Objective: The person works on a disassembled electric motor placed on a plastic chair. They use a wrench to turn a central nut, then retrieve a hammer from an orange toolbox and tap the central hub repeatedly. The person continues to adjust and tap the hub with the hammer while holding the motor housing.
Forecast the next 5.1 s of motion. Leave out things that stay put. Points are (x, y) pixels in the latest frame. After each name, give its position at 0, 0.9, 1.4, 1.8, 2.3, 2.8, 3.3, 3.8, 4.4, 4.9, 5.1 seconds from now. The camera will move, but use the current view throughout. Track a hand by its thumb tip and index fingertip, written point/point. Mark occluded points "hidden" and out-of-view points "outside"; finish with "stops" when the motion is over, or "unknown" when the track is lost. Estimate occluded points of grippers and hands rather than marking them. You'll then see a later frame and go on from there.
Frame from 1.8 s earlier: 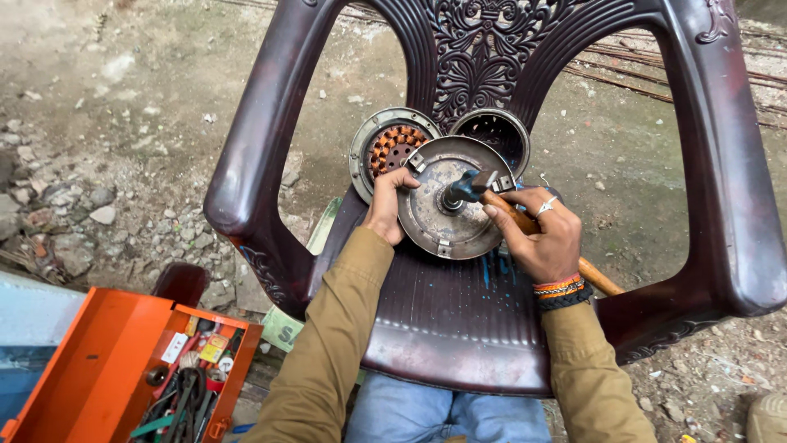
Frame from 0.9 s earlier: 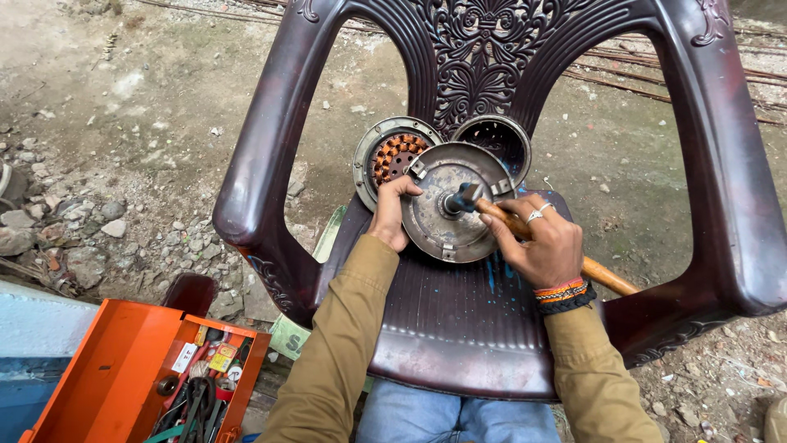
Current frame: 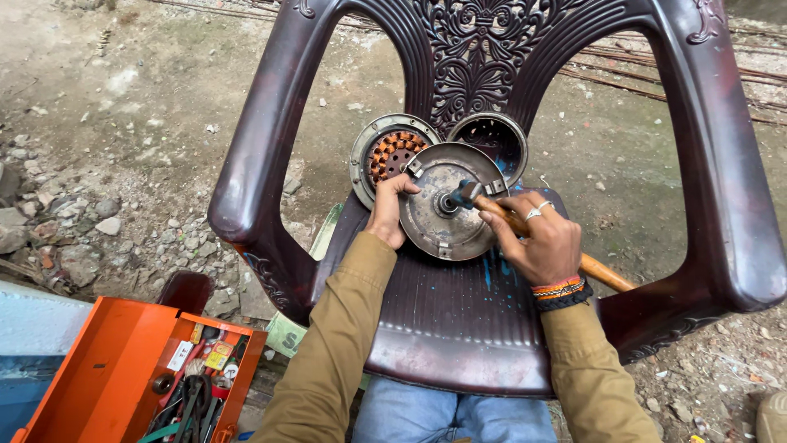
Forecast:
hammer with wooden handle and blue head: (541, 239) (542, 241) (541, 237) (547, 230) (550, 229) (576, 226) (546, 296) (540, 292) (510, 290) stops
round metal motor cover with bearing hub: (453, 201) (455, 202) (457, 202) (458, 222) (461, 218) (458, 218) (451, 215) (444, 201) (451, 184) stops
left hand: (415, 183)/(426, 184) (416, 184)/(428, 185) (417, 184)/(426, 186) (431, 184)/(441, 193) (432, 180)/(444, 191) (429, 177)/(442, 184) (424, 175)/(436, 180) (406, 168)/(421, 172) (407, 162)/(424, 165) (407, 165)/(422, 154) (416, 169)/(428, 159)
right hand: (489, 213)/(502, 204) (490, 210)/(506, 201) (493, 207)/(508, 196) (511, 195)/(523, 186) (507, 185)/(508, 178) (609, 134)/(584, 142) (543, 214)/(541, 218) (532, 219)/(552, 220) (449, 199)/(457, 180) (440, 204)/(447, 181) (443, 203)/(451, 183)

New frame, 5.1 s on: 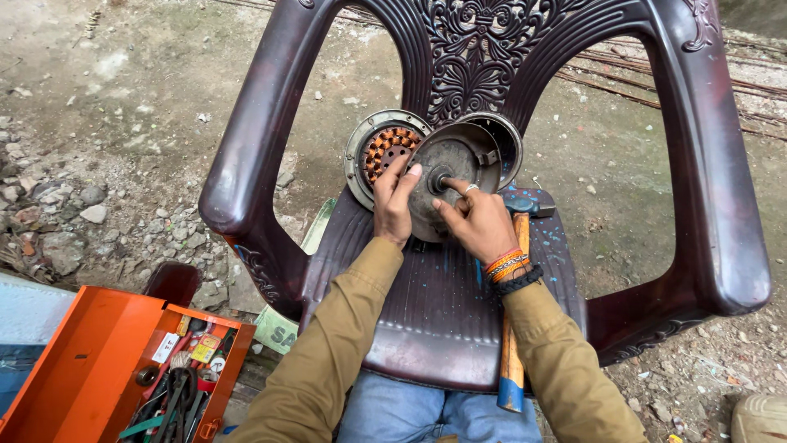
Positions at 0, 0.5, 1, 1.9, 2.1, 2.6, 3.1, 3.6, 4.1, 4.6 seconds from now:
round metal motor cover with bearing hub: (448, 181) (452, 189) (455, 190) (455, 190) (456, 190) (455, 190) (438, 168) (385, 141) (425, 162) (439, 168)
left hand: (413, 168)/(426, 158) (416, 175)/(429, 168) (417, 174)/(432, 166) (419, 175)/(433, 168) (421, 176)/(435, 167) (419, 176)/(434, 169) (382, 154)/(395, 143) (323, 152)/(338, 139) (377, 154)/(386, 141) (392, 158)/(406, 144)
right hand: (439, 203)/(448, 183) (449, 201)/(449, 191) (451, 190)/(468, 191) (454, 191)/(466, 187) (454, 191)/(466, 187) (453, 197)/(463, 186) (498, 179)/(504, 171) (467, 218)/(461, 203) (495, 180)/(488, 175) (464, 174)/(470, 164)

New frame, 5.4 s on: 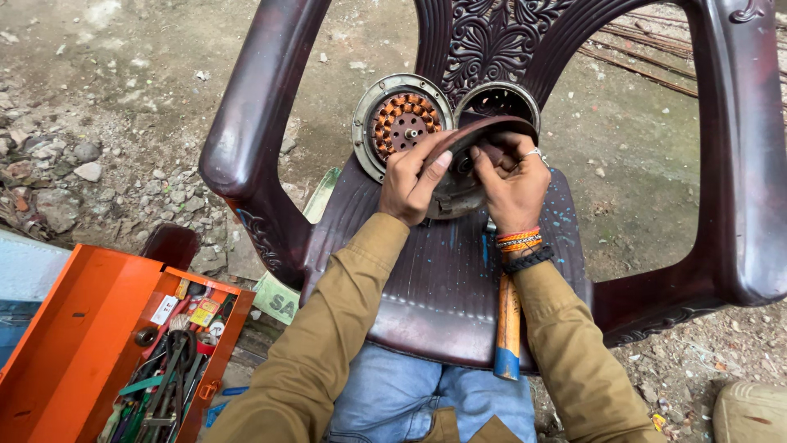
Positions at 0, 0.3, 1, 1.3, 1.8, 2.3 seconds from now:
round metal motor cover with bearing hub: (467, 166) (468, 172) (464, 185) stops
right hand: (478, 151)/(490, 142) (481, 154)/(487, 141) (484, 184)/(460, 169) (482, 189)/(457, 174) (478, 186)/(457, 175) (478, 197)/(454, 182)

